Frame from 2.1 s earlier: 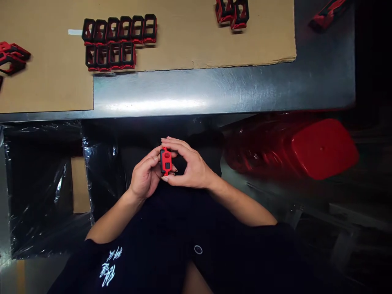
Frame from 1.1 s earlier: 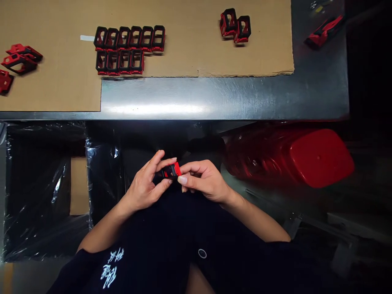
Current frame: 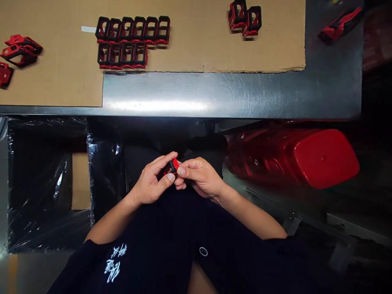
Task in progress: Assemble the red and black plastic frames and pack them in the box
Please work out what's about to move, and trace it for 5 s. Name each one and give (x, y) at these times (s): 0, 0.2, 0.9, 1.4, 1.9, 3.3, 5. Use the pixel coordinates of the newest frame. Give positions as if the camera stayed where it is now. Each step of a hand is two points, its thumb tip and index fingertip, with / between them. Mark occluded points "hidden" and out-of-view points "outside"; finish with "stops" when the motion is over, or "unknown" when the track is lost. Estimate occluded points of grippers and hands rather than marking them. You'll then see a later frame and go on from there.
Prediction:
left hand: (174, 176)/(179, 154) (155, 153)/(167, 149) (178, 182)/(164, 144) (178, 182)/(157, 146) (177, 181)/(155, 149) (170, 180)/(151, 188) unknown
right hand: (174, 169)/(175, 178) (173, 176)/(173, 179) (170, 181)/(169, 176) (181, 171)/(175, 169) (179, 160)/(170, 166) (177, 181)/(172, 177) (159, 165)/(164, 160)

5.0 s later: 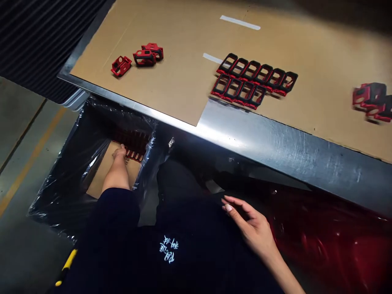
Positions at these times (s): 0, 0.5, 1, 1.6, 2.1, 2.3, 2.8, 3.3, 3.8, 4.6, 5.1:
red and black plastic frame: (381, 109) (381, 109) (362, 107) (266, 219) (263, 220) (264, 221) (250, 216) (251, 221) (251, 222) (246, 218) (240, 211)
red and black plastic frame: (367, 97) (367, 97) (359, 96) (259, 203) (237, 216) (240, 221) (233, 221) (230, 224) (229, 218) (235, 225) (226, 216)
right hand: (224, 206)/(222, 198) (349, 135)/(339, 127) (360, 115)/(356, 113) (281, 260)/(313, 211) (268, 244)/(304, 217) (270, 245)/(309, 223) (292, 253)/(293, 222) (305, 253)/(284, 234) (302, 266)/(287, 246) (267, 253)/(271, 251) (262, 246)/(271, 245)

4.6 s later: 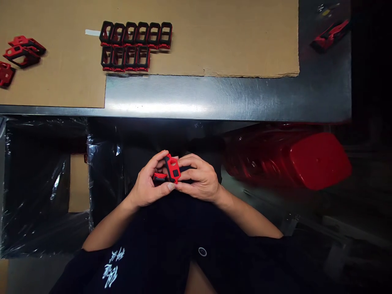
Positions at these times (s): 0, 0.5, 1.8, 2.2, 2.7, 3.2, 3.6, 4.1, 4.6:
red and black plastic frame: (172, 168) (172, 165) (179, 165) (166, 169) (164, 171) (173, 180) (173, 181) stops
red and black plastic frame: (160, 177) (161, 174) (163, 175) (155, 176) (152, 179) (161, 187) (161, 189) stops
left hand: (173, 186)/(169, 151) (178, 177)/(168, 150) (180, 182)/(172, 164) (173, 188)/(165, 152) (172, 191)/(159, 154) (179, 190)/(170, 172) (180, 195)/(169, 172) stops
right hand: (171, 185)/(175, 183) (174, 183)/(177, 179) (178, 171)/(187, 170) (169, 181)/(169, 184) (172, 171)/(173, 169) (173, 177)/(175, 177) (178, 178)/(174, 179) (177, 179)/(174, 181) (175, 180)/(174, 182)

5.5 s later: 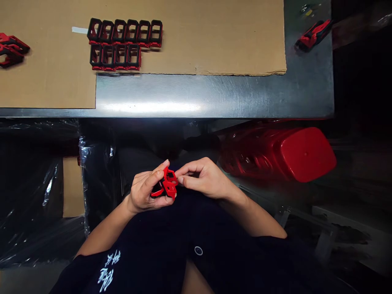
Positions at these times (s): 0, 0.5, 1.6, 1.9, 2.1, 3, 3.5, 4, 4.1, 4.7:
red and black plastic frame: (170, 182) (171, 184) (172, 184) (170, 183) (171, 184) (171, 184) (164, 181) (162, 178) (160, 176) (20, 160)
red and black plastic frame: (157, 191) (158, 192) (160, 191) (158, 191) (159, 192) (159, 191) (151, 187) (152, 186) (150, 185) (45, 173)
left hand: (178, 198)/(165, 169) (177, 201)/(165, 170) (178, 197)/(167, 169) (178, 197)/(165, 169) (178, 197)/(167, 170) (178, 200)/(167, 169) (171, 198)/(153, 165) (172, 198)/(157, 163) (165, 195)/(158, 160) (20, 163)/(37, 154)
right hand: (176, 181)/(171, 181) (177, 179)/(173, 183) (170, 176)/(172, 177) (174, 175)/(169, 176) (171, 175)/(171, 178) (172, 177)/(170, 179) (177, 160)/(185, 169) (169, 176)/(170, 172) (167, 174)/(170, 173) (158, 160)/(164, 163)

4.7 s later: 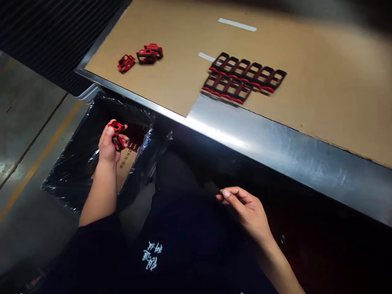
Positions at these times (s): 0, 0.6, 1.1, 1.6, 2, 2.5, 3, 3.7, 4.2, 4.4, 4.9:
red and black plastic frame: (116, 127) (124, 141) (124, 141) hidden hidden hidden hidden hidden hidden hidden hidden
red and black plastic frame: (119, 142) (131, 149) (142, 155) (241, 204) (237, 207) (232, 201) (242, 216) (232, 207) (228, 206) (232, 208) (235, 208)
left hand: (114, 127)/(121, 125) (128, 135)/(126, 137) (140, 141)/(143, 142) (246, 189)/(243, 188) (234, 198)/(238, 187) (230, 216)/(231, 181) (223, 213)/(258, 198) (234, 230)/(240, 187) (228, 222)/(237, 187) (228, 218)/(246, 192) (228, 221)/(238, 201)
right hand: (221, 190)/(220, 194) (203, 177)/(205, 183) (189, 188)/(192, 171) (228, 215)/(249, 187) (227, 217)/(244, 189) (232, 221)/(245, 189) (245, 231)/(237, 223) (231, 225)/(227, 222) (234, 221)/(226, 216) (238, 214)/(233, 200) (231, 219)/(233, 203)

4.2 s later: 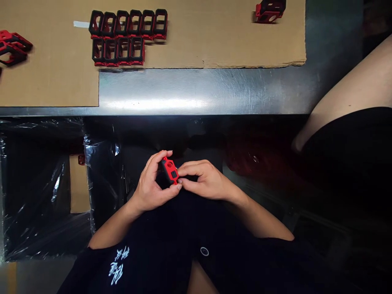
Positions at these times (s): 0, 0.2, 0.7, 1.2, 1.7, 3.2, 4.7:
red and black plastic frame: (170, 171) (171, 170) (171, 169) (173, 175) (172, 170) (178, 184) (172, 168)
left hand: (178, 182)/(168, 151) (177, 179)/(171, 152) (181, 181)/(153, 166) (180, 186)/(157, 158) (179, 182)/(154, 148) (173, 190)/(179, 162) (178, 184)/(162, 153)
right hand: (178, 180)/(171, 180) (176, 173)/(171, 163) (170, 181)/(168, 167) (178, 174)/(169, 167) (177, 165)/(168, 168) (180, 185)/(173, 182) (176, 178)/(174, 162)

